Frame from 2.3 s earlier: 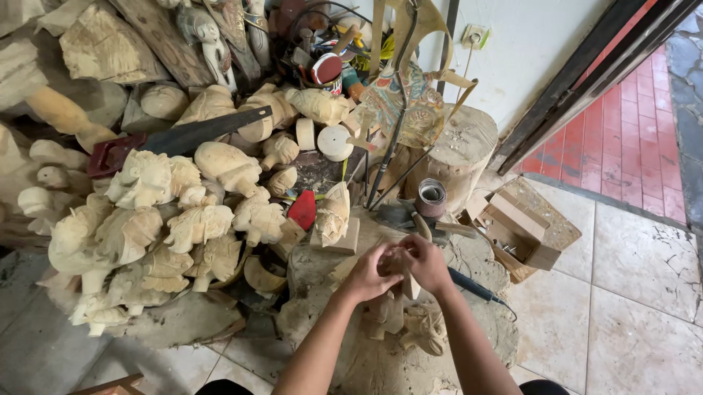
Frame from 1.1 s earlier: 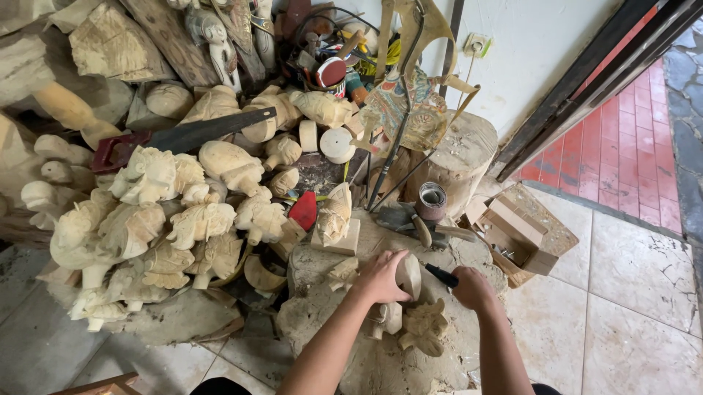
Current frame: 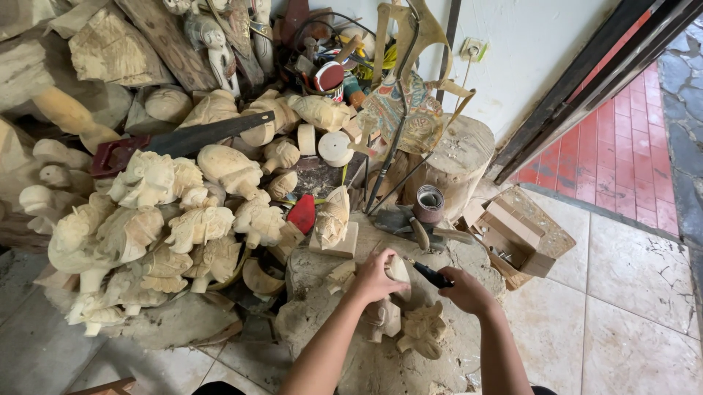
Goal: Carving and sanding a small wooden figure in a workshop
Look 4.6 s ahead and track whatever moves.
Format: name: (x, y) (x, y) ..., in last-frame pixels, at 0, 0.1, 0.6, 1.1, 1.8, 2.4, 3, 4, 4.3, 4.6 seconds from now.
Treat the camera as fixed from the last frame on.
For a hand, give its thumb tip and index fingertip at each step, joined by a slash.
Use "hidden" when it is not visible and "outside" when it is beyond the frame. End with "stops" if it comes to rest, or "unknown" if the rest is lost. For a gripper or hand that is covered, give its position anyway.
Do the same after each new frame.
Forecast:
pale carved wooden ornament piece: (398, 272) (397, 271) (390, 262) (390, 264) (391, 263) (394, 265) (383, 257) stops
black rotary carving tool: (435, 276) (435, 275) (420, 259) (412, 262) (411, 259) (416, 249) (411, 257) stops
left hand: (409, 289)/(395, 258) (406, 284)/(393, 257) (404, 275)/(391, 250) (398, 276)/(387, 251) (397, 277)/(387, 252) (397, 275)/(386, 252) (391, 265)/(377, 245) stops
right hand: (441, 291)/(437, 277) (441, 289)/(437, 276) (425, 276)/(421, 261) (422, 285)/(415, 258) (419, 281)/(416, 259) (435, 271)/(423, 246) (431, 280)/(413, 249) (430, 274)/(415, 249) stops

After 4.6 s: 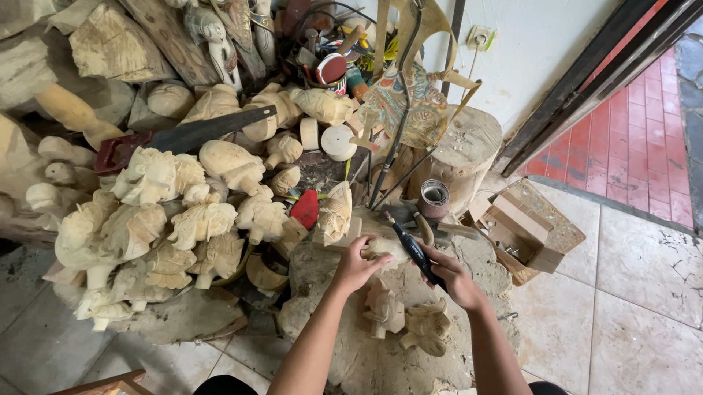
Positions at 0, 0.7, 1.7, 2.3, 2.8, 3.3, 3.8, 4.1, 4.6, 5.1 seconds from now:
black rotary carving tool: (416, 253) (416, 253) (416, 251) (415, 250) (415, 243) (414, 249) (418, 269) (416, 270) (419, 268) (421, 264)
right hand: (434, 269)/(416, 242) (435, 270)/(417, 242) (436, 273)/(416, 239) (433, 267)/(417, 241) (424, 261)/(419, 242) (419, 266)/(416, 247) (413, 277)/(413, 261) (413, 280)/(413, 264) (416, 279)/(414, 259) (420, 275)/(418, 257)

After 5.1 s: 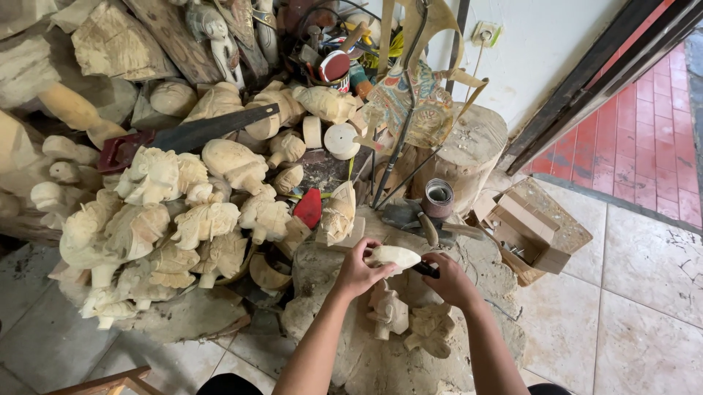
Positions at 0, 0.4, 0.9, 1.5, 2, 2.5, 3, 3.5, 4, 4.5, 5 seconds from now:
black rotary carving tool: (426, 269) (425, 265) (436, 258) stops
roll of maroon sandpaper: (437, 199) (437, 199) (437, 199) (439, 194) (438, 194) (447, 195) (448, 202) (420, 231) (411, 238) (401, 252) (394, 246)
left hand: (396, 271)/(382, 250) (395, 263)/(378, 246) (395, 265)/(377, 248) (404, 271)/(387, 253) (404, 263)/(389, 251) (401, 264)/(388, 247) (399, 261)/(389, 242) (397, 261)/(387, 241) (412, 261)/(376, 220) (400, 272)/(386, 226) (393, 253)/(379, 225)
right hand: (424, 276)/(422, 258) (428, 275)/(424, 256) (437, 251)/(437, 248) (425, 211)/(458, 185) (430, 207)/(450, 191) (439, 207)/(463, 188) (442, 214)/(474, 194) (411, 245)/(441, 217) (401, 258)/(430, 228) (416, 264)/(419, 220) (425, 262)/(421, 244)

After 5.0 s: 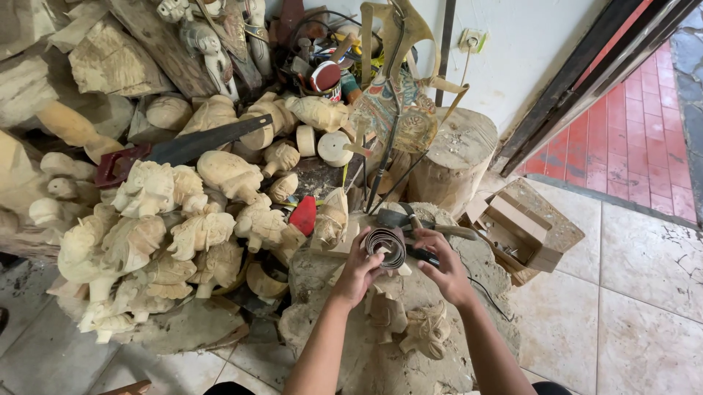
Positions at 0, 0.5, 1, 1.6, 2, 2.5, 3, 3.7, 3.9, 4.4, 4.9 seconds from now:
roll of maroon sandpaper: (384, 249) (390, 255) (392, 273) (394, 282) stops
left hand: (384, 256)/(370, 229) (383, 253)/(378, 246) (395, 258)/(374, 249) (402, 267)/(403, 261) (403, 266)/(403, 260) (403, 263)/(402, 259) (403, 259)/(401, 258) (406, 257)/(404, 256) (407, 258)/(405, 257) (401, 251)/(396, 251) (406, 248)/(404, 248)
right hand: (415, 264)/(411, 247) (408, 281)/(411, 240) (405, 276)/(423, 260) (404, 272)/(409, 255) (404, 271)/(404, 256) (404, 268)/(407, 259) (407, 266)/(407, 262) (403, 273)/(409, 264) (407, 271)/(408, 266) (400, 264)/(408, 272) (399, 261)/(409, 264)

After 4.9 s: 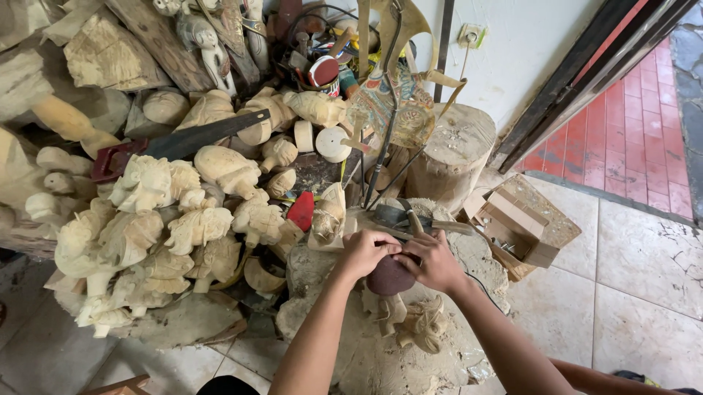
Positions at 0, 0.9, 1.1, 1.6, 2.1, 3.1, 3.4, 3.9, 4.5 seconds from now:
small wood-handled carving knife: (415, 223) (425, 216) (432, 218) (421, 248) (422, 243) (409, 261) (409, 260) (433, 255) (427, 269)
left hand: (403, 244)/(401, 244) (399, 253)/(397, 250) (399, 254)/(397, 250) (398, 257)/(397, 252) (396, 259)/(396, 252) (394, 255)/(396, 250) (392, 254)/(395, 250) (396, 256)/(396, 249) (395, 260)/(394, 243)
right hand: (395, 256)/(405, 260) (413, 232)/(418, 227) (427, 224)/(426, 231) (396, 269)/(400, 259) (402, 256)/(407, 254) (410, 269)/(409, 287) (411, 269)/(416, 292) (425, 263)/(429, 268) (433, 283)/(436, 268)

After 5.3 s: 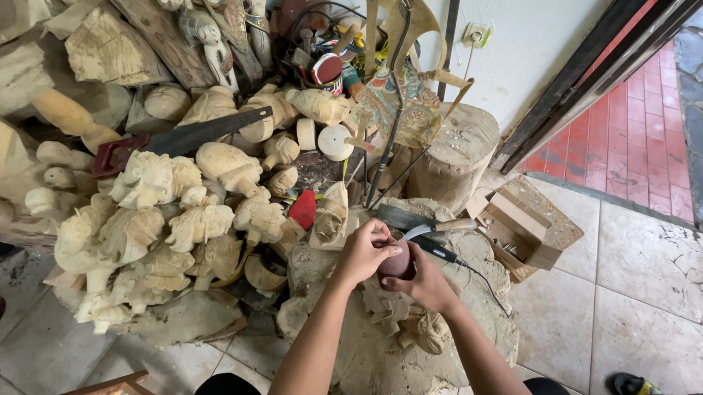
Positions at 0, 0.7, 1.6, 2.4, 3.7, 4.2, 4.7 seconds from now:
black rotary carving tool: (435, 249) hidden hidden (439, 248) (453, 270) (447, 272) (430, 264)
roll of maroon sandpaper: (395, 261) (411, 210) (399, 222) (400, 230) stops
carved wooden puppet head: (390, 308) (390, 308) (394, 308) (395, 308) (394, 307) (394, 308) (383, 276)
left hand: (397, 254)/(389, 238) (382, 272)/(383, 256) (396, 288)/(393, 272) (398, 290)/(394, 275) (400, 342)/(397, 286) (394, 342)/(394, 286) (395, 278)/(384, 264)
right hand: (380, 283)/(397, 243) (409, 235)/(428, 205) (395, 247)/(416, 214) (439, 258)/(446, 246) (470, 280)/(465, 267) (468, 284)/(459, 270) (444, 280)/(435, 265)

